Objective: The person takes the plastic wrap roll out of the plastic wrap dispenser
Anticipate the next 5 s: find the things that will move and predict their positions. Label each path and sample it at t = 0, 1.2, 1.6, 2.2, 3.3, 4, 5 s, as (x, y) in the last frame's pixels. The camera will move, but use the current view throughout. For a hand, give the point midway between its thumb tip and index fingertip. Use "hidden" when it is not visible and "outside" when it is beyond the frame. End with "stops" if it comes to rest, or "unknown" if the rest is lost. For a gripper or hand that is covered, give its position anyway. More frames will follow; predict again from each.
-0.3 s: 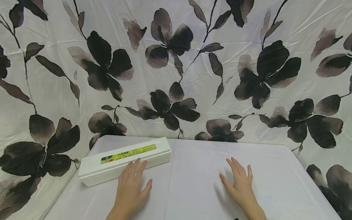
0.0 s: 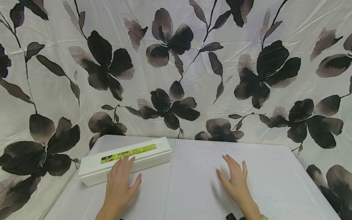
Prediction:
white plastic wrap dispenser base: (128, 169) (128, 169) (128, 169) (127, 169) (128, 170) (128, 173) (133, 175)
white dispenser lid with green label: (125, 155) (125, 155) (125, 155) (125, 155) (126, 157) (126, 160) (133, 164)
left hand: (133, 165) (81, 163) (74, 165) (75, 169) (73, 171) (74, 171) (80, 172)
right hand: (214, 162) (190, 149) (181, 151) (168, 152) (165, 157) (166, 163) (173, 167)

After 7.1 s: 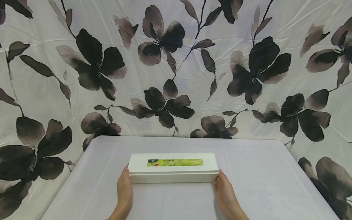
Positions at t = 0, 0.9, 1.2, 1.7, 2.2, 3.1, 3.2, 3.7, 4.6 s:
white plastic wrap dispenser base: (173, 175) (188, 175) (191, 175) stops
white dispenser lid with green label: (173, 163) (188, 162) (191, 163) stops
left hand: (123, 164) (138, 161) (141, 161) (142, 162) (143, 162) (151, 161) stops
right hand: (212, 166) (227, 168) (231, 169) (232, 171) (231, 168) (205, 143) (198, 144) (179, 156) (179, 164)

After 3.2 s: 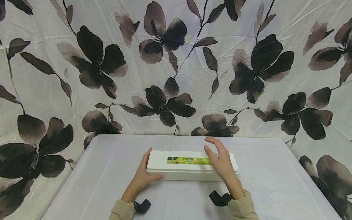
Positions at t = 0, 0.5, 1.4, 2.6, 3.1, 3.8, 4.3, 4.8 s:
right hand: (200, 142) (181, 154) (180, 163) (180, 162) (182, 164) stops

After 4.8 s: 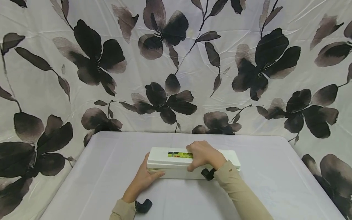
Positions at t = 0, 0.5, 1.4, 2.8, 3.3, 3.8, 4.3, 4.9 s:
white dispenser lid with green label: (194, 156) (195, 154) (201, 150) (220, 151) (229, 153) (239, 158) (253, 162) (269, 166)
right hand: (185, 162) (186, 160) (193, 156) (207, 154) (215, 154) (223, 156) (235, 159) (252, 162)

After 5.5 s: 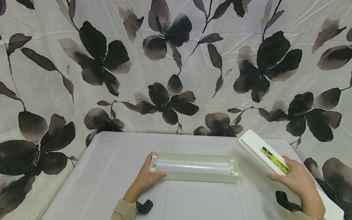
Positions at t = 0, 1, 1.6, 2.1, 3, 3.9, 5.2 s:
white dispenser lid with green label: (287, 171) (301, 179) (309, 183) (309, 185) (305, 185) stops
right hand: (268, 163) (286, 175) (295, 180) (295, 181) (292, 181) (284, 163) (232, 147)

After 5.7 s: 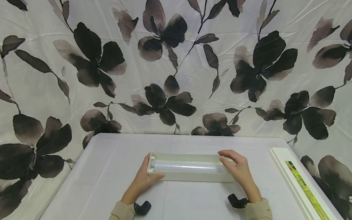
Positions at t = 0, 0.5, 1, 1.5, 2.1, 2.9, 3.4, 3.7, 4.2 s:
right hand: (214, 154) (203, 161) (198, 163) stops

